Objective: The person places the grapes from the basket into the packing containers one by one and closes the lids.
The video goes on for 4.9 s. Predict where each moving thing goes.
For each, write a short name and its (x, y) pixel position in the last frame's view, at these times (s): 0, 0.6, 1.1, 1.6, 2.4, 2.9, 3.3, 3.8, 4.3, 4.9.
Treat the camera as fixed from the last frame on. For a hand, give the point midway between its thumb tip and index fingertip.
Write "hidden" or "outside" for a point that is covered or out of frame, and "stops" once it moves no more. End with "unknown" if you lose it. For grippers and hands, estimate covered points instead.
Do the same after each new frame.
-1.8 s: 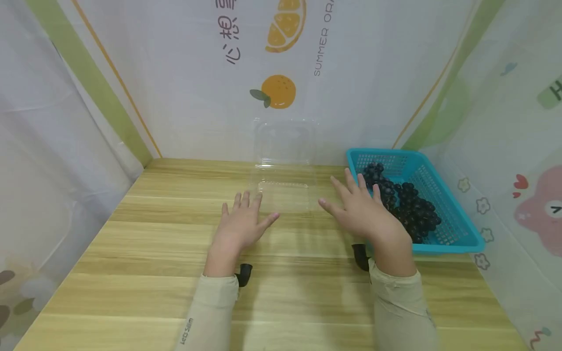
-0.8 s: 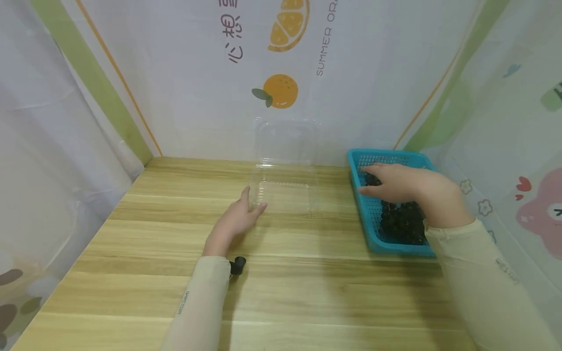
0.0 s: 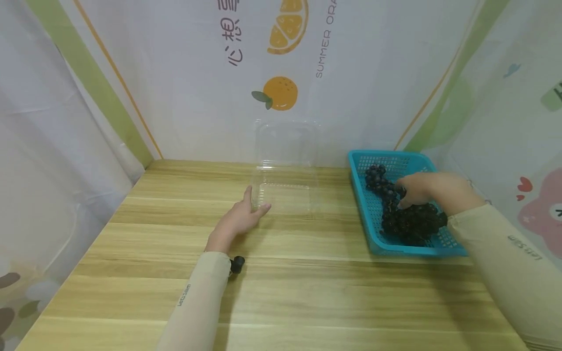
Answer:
right hand: (395, 197) (409, 211) (408, 217) (403, 216) (398, 219) (400, 220) (399, 219) (393, 221) (385, 233) (381, 237)

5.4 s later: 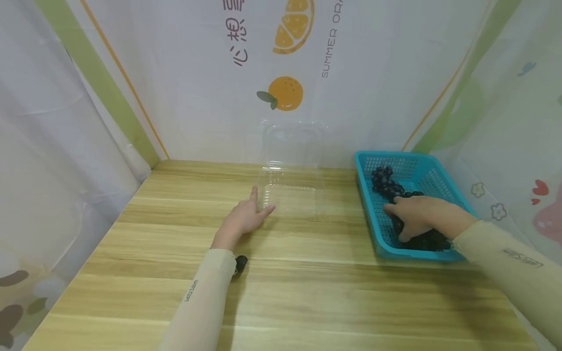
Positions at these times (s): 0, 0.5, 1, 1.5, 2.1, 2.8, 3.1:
large bunch of black grapes: (420, 234) (420, 221) (423, 218) (424, 211) (428, 184) (408, 143) (384, 136)
right hand: (387, 224) (400, 207) (405, 198) (407, 186) (415, 147) (395, 102) (374, 89)

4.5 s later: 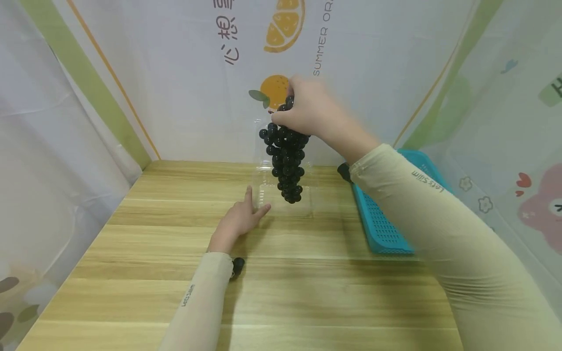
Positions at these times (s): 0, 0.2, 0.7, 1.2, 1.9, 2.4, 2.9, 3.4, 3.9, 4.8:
large bunch of black grapes: (286, 150) (280, 152) (263, 157) (263, 166) (281, 179) (281, 184) stops
right hand: (277, 108) (267, 112) (258, 122) (267, 134) (299, 162) (298, 174) (286, 184) (282, 186) (285, 179) (291, 184)

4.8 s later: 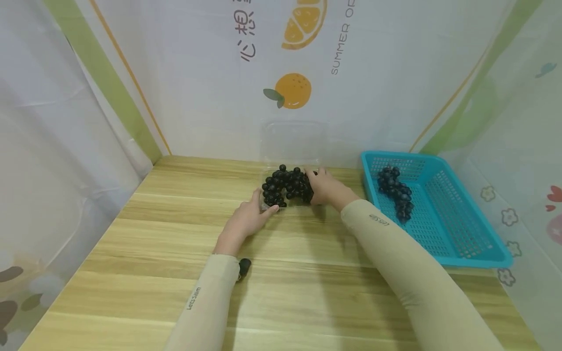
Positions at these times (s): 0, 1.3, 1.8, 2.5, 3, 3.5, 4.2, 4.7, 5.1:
small bunch of dark blue grapes: (396, 191) (396, 191) (396, 191) (396, 191) (398, 192) (396, 195) (398, 204) (400, 205) (394, 193)
right hand: (303, 185) (310, 185) (337, 170) (385, 168) (388, 175) (383, 182) (377, 196) (383, 194) (400, 178)

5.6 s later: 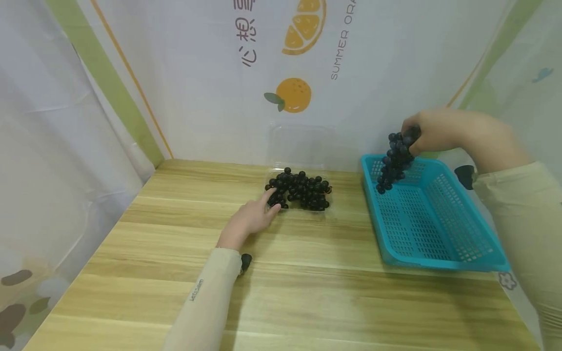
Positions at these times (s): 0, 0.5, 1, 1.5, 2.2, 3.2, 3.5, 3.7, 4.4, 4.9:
small bunch of dark blue grapes: (397, 158) (362, 159) (339, 168) (312, 184) (283, 191) (282, 194) (282, 194) (281, 195) (287, 193) (281, 192)
right hand: (405, 145) (369, 145) (341, 157) (309, 173) (282, 186) (279, 198) (278, 198) (278, 198) (286, 197) (272, 188)

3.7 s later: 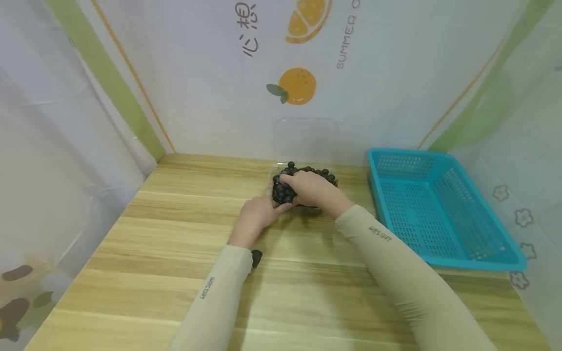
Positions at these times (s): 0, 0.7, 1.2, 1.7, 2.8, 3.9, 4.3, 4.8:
small bunch of dark blue grapes: (284, 191) (291, 189) (285, 189) (284, 190) (287, 190) (296, 190) stops
left hand: (277, 191) (275, 190) (275, 191) (275, 190) (277, 190) (267, 120) (266, 131) (267, 167)
right hand: (281, 195) (290, 194) (276, 185) (279, 192) (283, 184) (339, 125) (336, 141) (340, 172)

